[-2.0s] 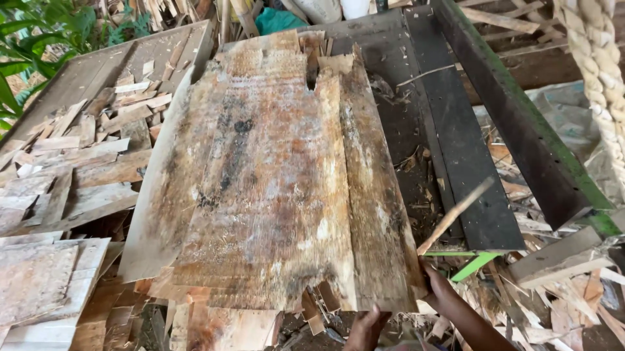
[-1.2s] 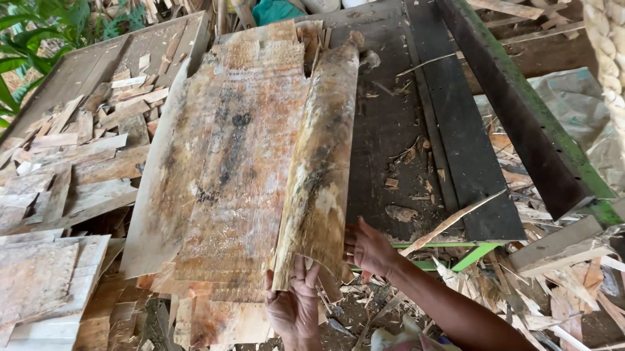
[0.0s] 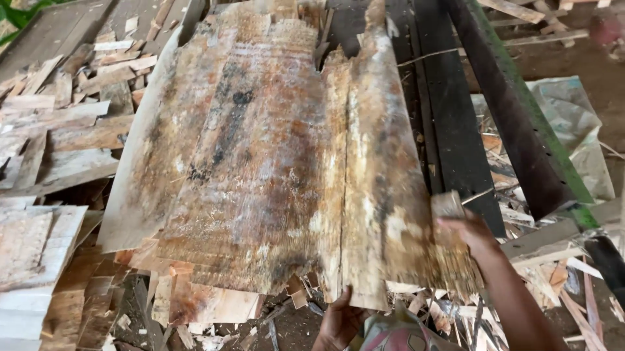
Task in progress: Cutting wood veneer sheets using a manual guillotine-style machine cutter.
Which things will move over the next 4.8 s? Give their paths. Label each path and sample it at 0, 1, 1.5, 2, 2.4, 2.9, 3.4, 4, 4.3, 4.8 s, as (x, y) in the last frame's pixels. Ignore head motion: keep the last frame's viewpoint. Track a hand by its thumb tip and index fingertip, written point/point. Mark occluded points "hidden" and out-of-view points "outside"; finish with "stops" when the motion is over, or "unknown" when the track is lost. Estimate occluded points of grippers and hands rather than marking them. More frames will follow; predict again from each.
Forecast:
narrow veneer strip: (386, 166) (402, 164) (402, 168) (398, 166) (401, 165) (399, 163) (419, 165) (424, 159) (424, 166) (425, 160)
small veneer scrap: hidden (444, 229) (448, 226) (463, 234) hidden hidden hidden hidden hidden hidden
left hand: (346, 286)/(362, 285) (353, 305)/(362, 317) (345, 228)/(336, 210) (347, 230)/(334, 212) (340, 231)/(338, 211) (338, 226)/(335, 208) (332, 228)/(330, 209) (387, 256)/(373, 242) (401, 263)/(398, 252) (399, 261)/(400, 240)
right hand: (452, 216)/(442, 197) (441, 246)/(438, 241) (440, 243)/(442, 245) (453, 247)/(455, 247) (438, 262)/(449, 256) (415, 261)/(425, 258) (471, 247)/(482, 250) (496, 260)/(472, 240) (474, 273)/(467, 270) (470, 274)/(458, 268)

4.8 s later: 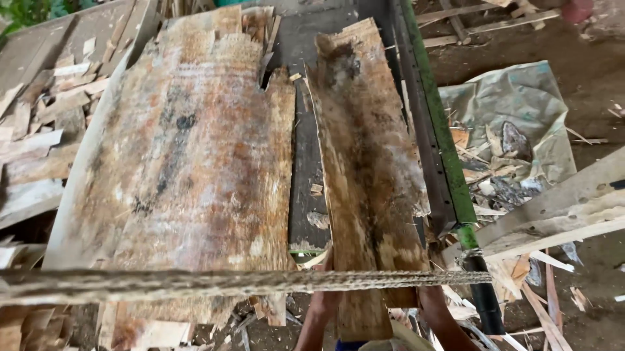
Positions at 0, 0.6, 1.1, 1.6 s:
narrow veneer strip: (369, 166) (367, 157) (360, 154) (360, 149)
green cutter blade arm with black handle: (428, 127) (428, 127) (414, 120) (422, 122)
left hand: (330, 272)/(336, 249) (333, 272)/(324, 247) (333, 246)/(323, 224) (332, 239)/(321, 217)
right hand: (420, 275)/(411, 269) (449, 304)/(445, 284) (470, 294)/(481, 280) (475, 297)/(485, 282)

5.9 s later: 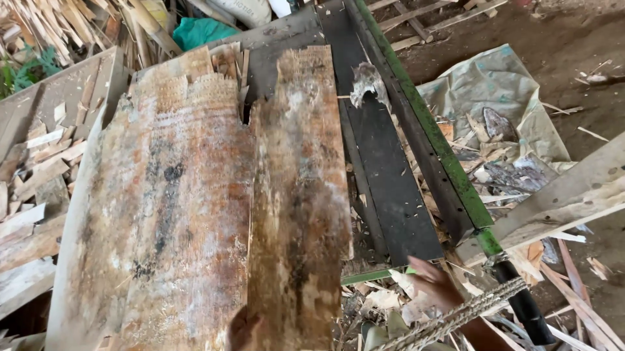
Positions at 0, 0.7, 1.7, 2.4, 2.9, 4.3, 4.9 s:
narrow veneer strip: hidden (299, 192) (306, 187) (332, 179) (325, 178) (333, 168) (351, 164)
green cutter blade arm with black handle: (420, 132) (409, 132) (409, 133) (402, 134) (406, 133) (405, 127) (405, 127)
right hand: (411, 274)/(411, 255) (519, 288)/(489, 269) (508, 288)/(498, 256) (503, 287)/(504, 241) (501, 289)/(485, 267) (389, 255)/(393, 240) (352, 271)/(354, 242)

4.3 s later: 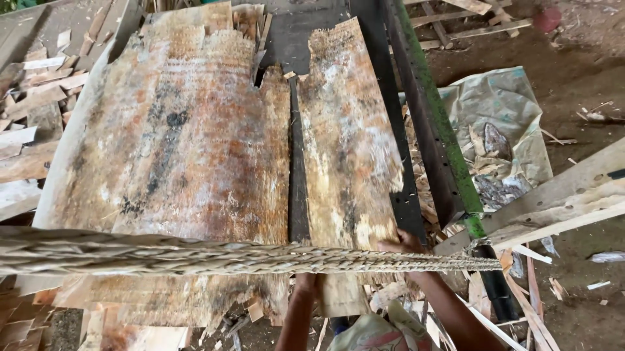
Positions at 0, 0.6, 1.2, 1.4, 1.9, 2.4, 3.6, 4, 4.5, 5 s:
narrow veneer strip: (350, 151) (373, 145) (371, 144) (367, 141) (363, 120) (364, 120) (357, 135) (357, 141) (368, 138) (364, 140)
green cutter blade arm with black handle: (432, 122) (432, 122) (432, 122) (432, 122) (428, 119) (429, 123) (431, 131) (436, 140) (432, 129) (427, 126)
left hand: (317, 250)/(325, 248) (325, 210)/(358, 205) (365, 236)/(369, 232) (357, 239)/(362, 234) (357, 192)/(357, 194) (358, 183)/(356, 184) (345, 197)/(347, 196) (338, 190)/(345, 196) (329, 195)/(328, 197) (343, 155)/(328, 150)
right hand: (387, 242)/(393, 231) (355, 246)/(361, 219) (499, 310)/(491, 284) (501, 287)/(515, 265) (471, 276)/(479, 251) (469, 280)/(475, 257) (471, 278)/(478, 260) (472, 271)/(477, 252) (473, 276)/(478, 263) (460, 286)/(469, 271)

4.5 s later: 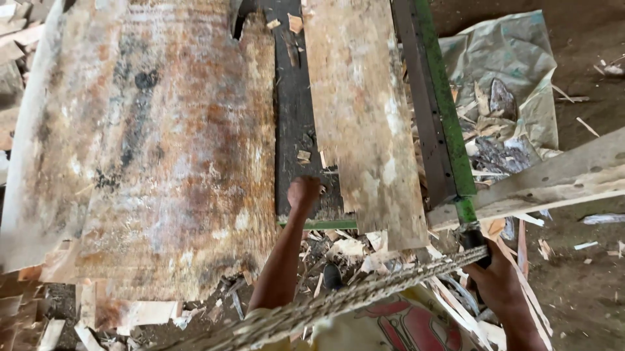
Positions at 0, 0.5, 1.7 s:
narrow veneer strip: (363, 107) (360, 108) (240, 151)
green cutter blade arm with black handle: (435, 102) (430, 97) (429, 114)
left hand: (319, 169)/(319, 172) (337, 125)/(320, 119) (287, 180)/(279, 178)
right hand: (463, 262)/(469, 248) (448, 268)/(459, 251) (449, 262)/(471, 244)

